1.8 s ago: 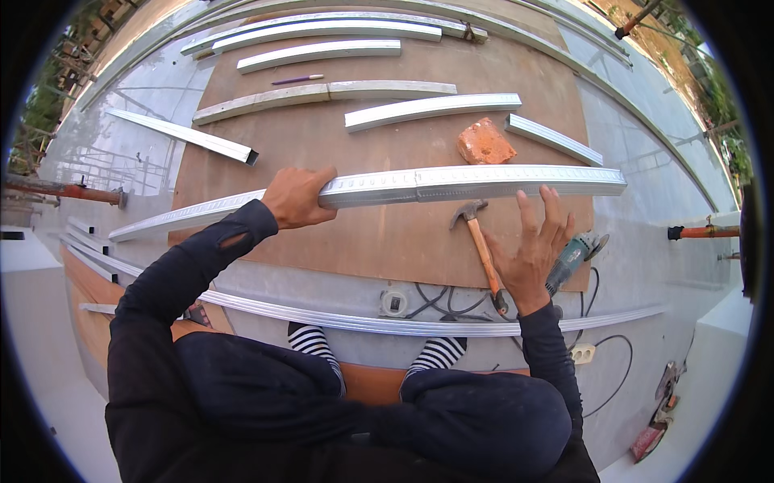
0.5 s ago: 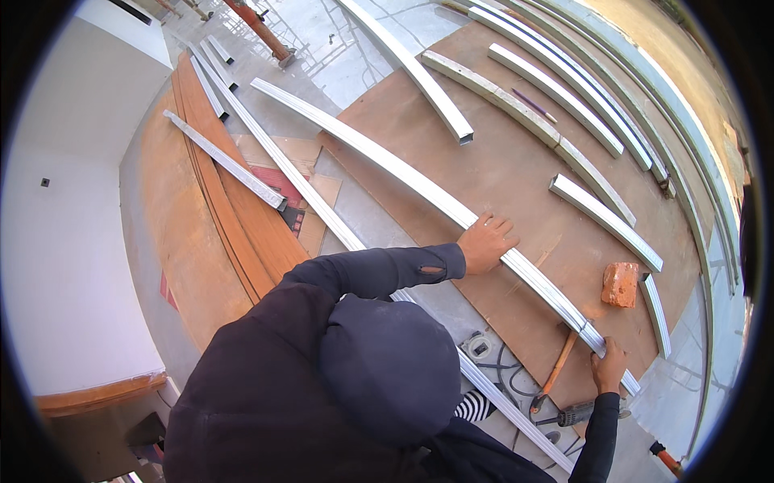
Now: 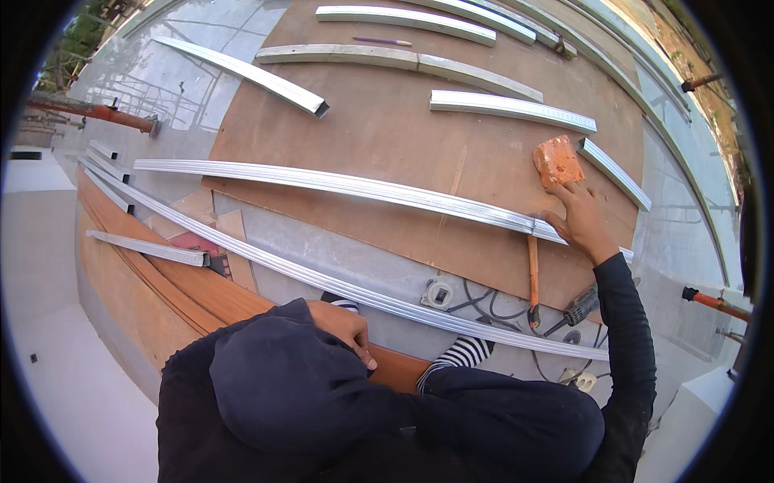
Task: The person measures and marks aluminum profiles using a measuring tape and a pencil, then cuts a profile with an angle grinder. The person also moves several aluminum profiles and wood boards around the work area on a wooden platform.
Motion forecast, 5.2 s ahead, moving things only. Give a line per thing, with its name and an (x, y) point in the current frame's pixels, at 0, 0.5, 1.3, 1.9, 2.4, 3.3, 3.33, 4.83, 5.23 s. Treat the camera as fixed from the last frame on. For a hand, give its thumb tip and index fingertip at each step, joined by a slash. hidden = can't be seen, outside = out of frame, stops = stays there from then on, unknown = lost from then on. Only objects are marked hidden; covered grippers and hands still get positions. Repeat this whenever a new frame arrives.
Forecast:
tape measure with green tape: (438, 293) (438, 293) (439, 287) (456, 278) (553, 278) (450, 163) (446, 165) (386, 176) (406, 192)
left hand: (375, 366)/(350, 362) (357, 368)/(349, 362) (396, 265)/(387, 265) (386, 233)/(379, 234) (194, 179)/(198, 180) (193, 173)/(206, 178) (198, 170)/(212, 175) (190, 154)/(179, 168) (340, 198)/(348, 175)
right hand: (548, 214)/(553, 192) (602, 276)/(603, 273) (424, 299)/(443, 270) (450, 289)/(456, 269) (568, 278)/(554, 265) (458, 180)/(438, 169) (455, 181)/(435, 169) (410, 188)/(385, 171) (417, 206)/(408, 183)

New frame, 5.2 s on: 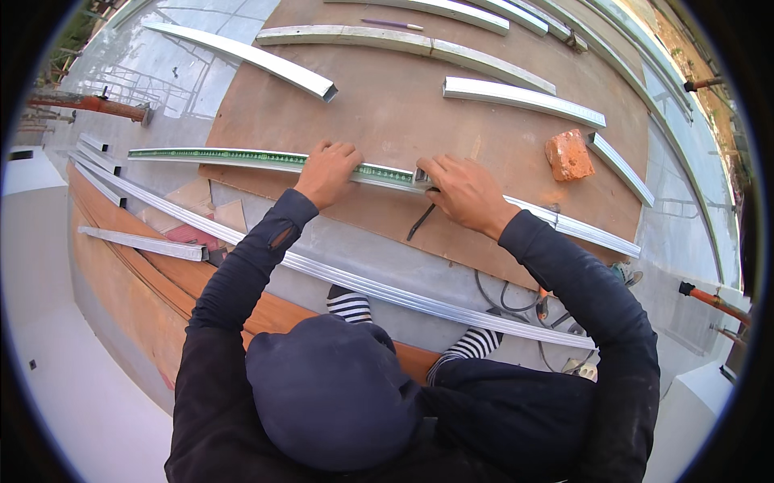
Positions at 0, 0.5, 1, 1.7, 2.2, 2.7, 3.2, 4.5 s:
tape measure with green tape: (424, 179) (571, 220) (607, 227) (607, 232) (606, 233) (603, 231) (599, 229) (503, 214)
left hand: (353, 184)/(362, 160) (241, 174)/(245, 155) (222, 167)/(227, 150) (220, 166)/(225, 149) (223, 166)/(228, 150) (224, 168)/(228, 149) (447, 170)/(434, 151) (491, 210)/(477, 205)
right hand: (436, 193)/(428, 169) (573, 233)/(574, 210) (603, 236)/(607, 218) (602, 241)/(606, 224) (601, 241)/(605, 224) (600, 239)/(603, 223) (599, 239)/(600, 223) (411, 30)/(410, 29)

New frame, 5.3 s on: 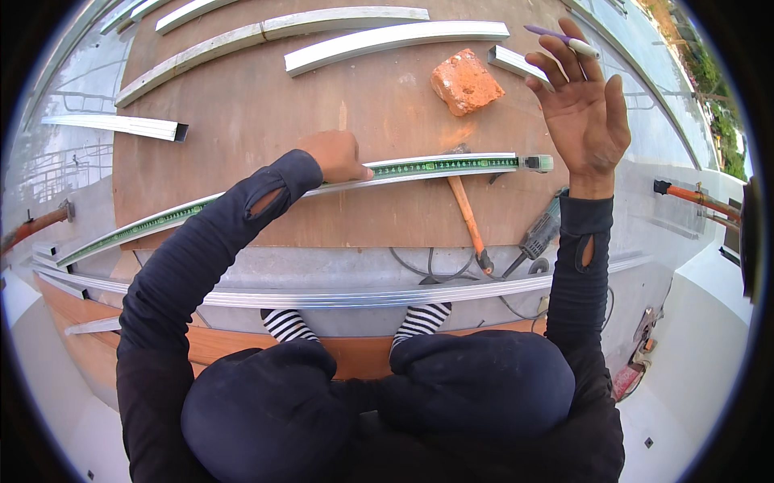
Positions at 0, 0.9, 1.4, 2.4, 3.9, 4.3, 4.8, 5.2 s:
purple marking pencil: (561, 40) (477, 217) (534, 188) (544, 199) (560, 200) (518, 183) stops
left hand: (368, 177)/(347, 167) (367, 169)/(356, 155) (370, 170)/(355, 154) (368, 169)/(352, 154) (364, 168)/(347, 154) stops
right hand: (604, 74)/(568, 33) (483, 205)/(484, 201) (535, 180)/(522, 167) (531, 174)/(533, 178) (537, 176)/(532, 168) (487, 169)/(484, 163) stops

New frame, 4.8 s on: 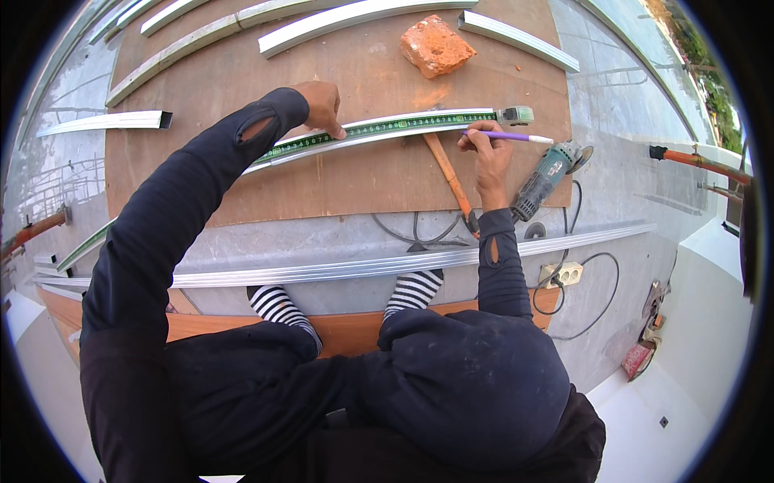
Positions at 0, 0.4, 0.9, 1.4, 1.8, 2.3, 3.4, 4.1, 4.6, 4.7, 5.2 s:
tape measure with green tape: (516, 116) (515, 115) (516, 116) (516, 116) (515, 116) (517, 116) (516, 114) (517, 114) (447, 88) stops
purple marking pencil: (507, 135) (501, 135) (498, 130) (491, 128) (488, 128) (488, 127) (487, 124) (501, 128) (491, 114) (492, 111) (487, 107)
left hand: (337, 138)/(320, 126) (337, 138)/(320, 126) (337, 137)/(319, 125) (338, 138)/(320, 126) (338, 138)/(320, 126) (338, 138)/(321, 125) (337, 137)/(321, 124) (337, 125)/(327, 119) (332, 99)/(325, 101) (337, 99)/(331, 101) (344, 100)/(336, 99)
right hand: (472, 129)/(470, 128) (467, 127)/(466, 124) (463, 127)/(464, 125) (452, 127)/(453, 125) (451, 127)/(451, 123) (451, 127)/(451, 125) (452, 129)/(452, 127) (463, 128)/(462, 121) (455, 118)/(454, 117) (454, 115)/(453, 114) (450, 112)/(450, 110)

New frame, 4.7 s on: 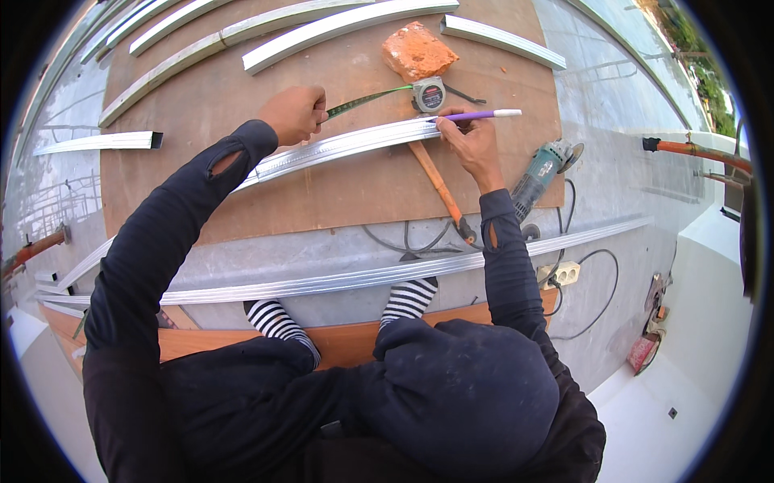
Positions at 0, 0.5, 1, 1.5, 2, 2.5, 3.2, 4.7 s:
long aluminum profile: (302, 156) (302, 156) (302, 156) (302, 156) (245, 176) (233, 184) (244, 177) (246, 186)
tape measure with green tape: (428, 94) (428, 94) (428, 95) (432, 95) (402, 98) (324, 121) (334, 223) (338, 260)
purple marking pencil: (475, 116) (469, 113) (469, 114) (490, 112) (336, 306) stops
left hand: (322, 113)/(316, 115) (329, 113)/(322, 112) (328, 113)/(321, 112) (327, 107)/(324, 106) (334, 64)/(334, 65) (255, 71)/(250, 72) (243, 274)/(241, 265) (238, 203)/(223, 192)
right hand: (439, 122)/(438, 121) (435, 120)/(435, 117) (435, 120)/(434, 118) (456, 111)/(453, 109) (417, 151)/(430, 119) (315, 152)/(323, 112) (336, 210)/(327, 216) (377, 156)/(379, 128)

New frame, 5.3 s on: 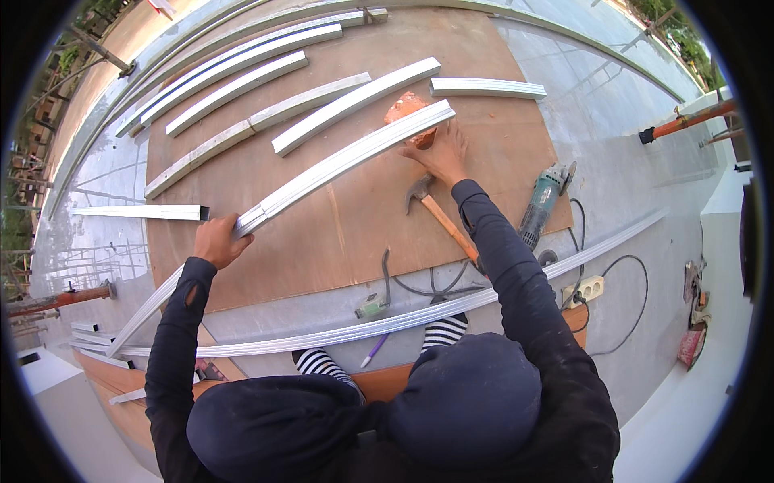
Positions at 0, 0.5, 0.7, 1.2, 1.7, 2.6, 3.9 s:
long aluminum profile: (252, 220) (266, 216) (261, 215) (310, 183) (273, 211) stops
claw hammer with orange handle: (444, 221) (444, 221) (436, 222) (417, 228) stops
broken orange brick: (412, 120) (433, 153) stops
teal angle grinder: (544, 203) (544, 203) (544, 203) (537, 204) (513, 180) (495, 182) (494, 189)
left hand: (249, 238)/(236, 227) (263, 233)/(252, 220) (261, 239)/(248, 222) (340, 204)/(334, 187) (472, 251)/(459, 248) (444, 217)/(471, 238) (484, 235)/(461, 235)
right hand: (408, 147)/(443, 117) (434, 203)/(465, 181) (421, 233)/(434, 226) (531, 206)/(531, 216) (496, 190)/(521, 191) (479, 195)/(487, 180) (519, 186)/(487, 186)

